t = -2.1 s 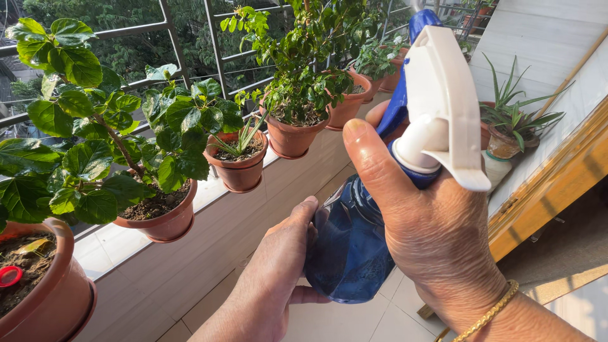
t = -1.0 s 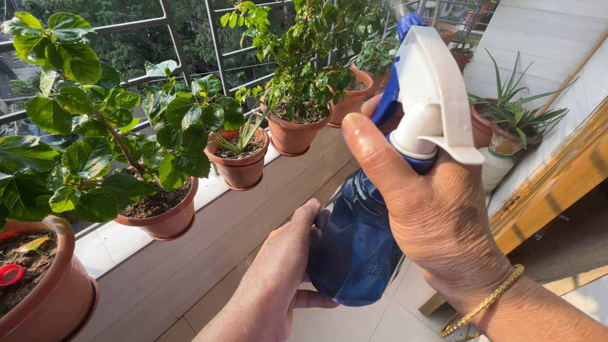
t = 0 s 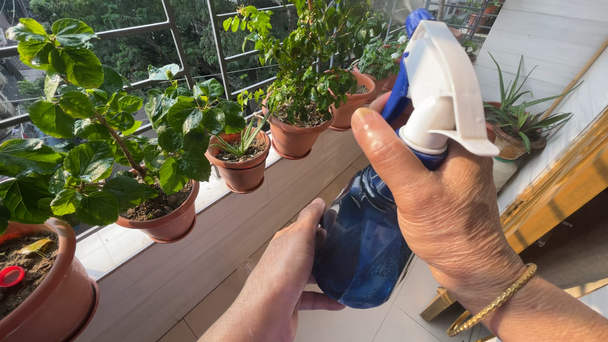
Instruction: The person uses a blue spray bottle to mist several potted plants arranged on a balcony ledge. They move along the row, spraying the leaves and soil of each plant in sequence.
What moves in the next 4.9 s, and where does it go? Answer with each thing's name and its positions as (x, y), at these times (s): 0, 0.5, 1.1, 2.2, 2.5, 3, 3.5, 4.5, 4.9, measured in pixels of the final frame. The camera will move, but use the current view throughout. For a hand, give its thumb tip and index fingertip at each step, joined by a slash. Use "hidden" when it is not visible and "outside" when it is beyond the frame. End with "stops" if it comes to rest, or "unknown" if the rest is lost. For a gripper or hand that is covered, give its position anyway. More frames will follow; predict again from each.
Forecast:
left hand: (315, 200)/(337, 233) (314, 197)/(339, 232) (315, 197)/(342, 234) (320, 198)/(345, 237) (320, 198)/(341, 235) (320, 198)/(343, 235) (319, 197)/(342, 234) (319, 197)/(345, 230) (321, 198)/(349, 233)

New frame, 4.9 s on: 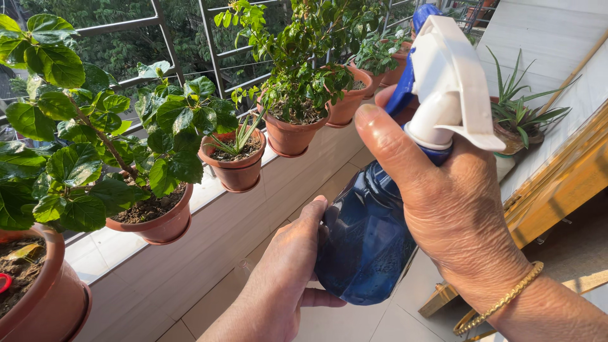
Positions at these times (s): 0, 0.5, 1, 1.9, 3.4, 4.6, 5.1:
blue spray bottle with white trigger head: (396, 174) (397, 173) (399, 169) (414, 138) (400, 151) (437, 102) (427, 122)
left hand: (318, 196)/(347, 231) (318, 197)/(348, 229) (316, 193)/(344, 228) (338, 174)/(349, 156) (423, 260)/(384, 178) (462, 228)/(379, 132) (452, 236)/(381, 146)
right hand: (367, 124)/(379, 104) (368, 121)/(383, 90) (372, 118)/(384, 101) (394, 73)/(391, 79) (376, 124)/(387, 79) (431, 67)/(422, 14) (417, 91)/(414, 42)

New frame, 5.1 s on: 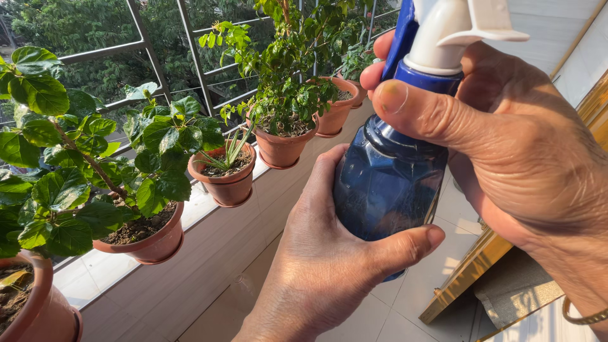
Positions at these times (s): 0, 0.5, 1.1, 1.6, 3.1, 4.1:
blue spray bottle with white trigger head: (409, 128) (411, 133) (411, 136) (409, 137) (404, 141) (388, 148)
left hand: (439, 237)/(369, 152) (439, 238)/(368, 157) (439, 241)/(366, 161) (441, 241)/(374, 165) (443, 236)/(373, 161) (428, 241)/(354, 176)
right hand: (395, 100)/(391, 54) (398, 106)/(389, 64) (399, 111)/(388, 75) (396, 109)/(386, 76) (391, 126)/(376, 72) (387, 134)/(360, 92)

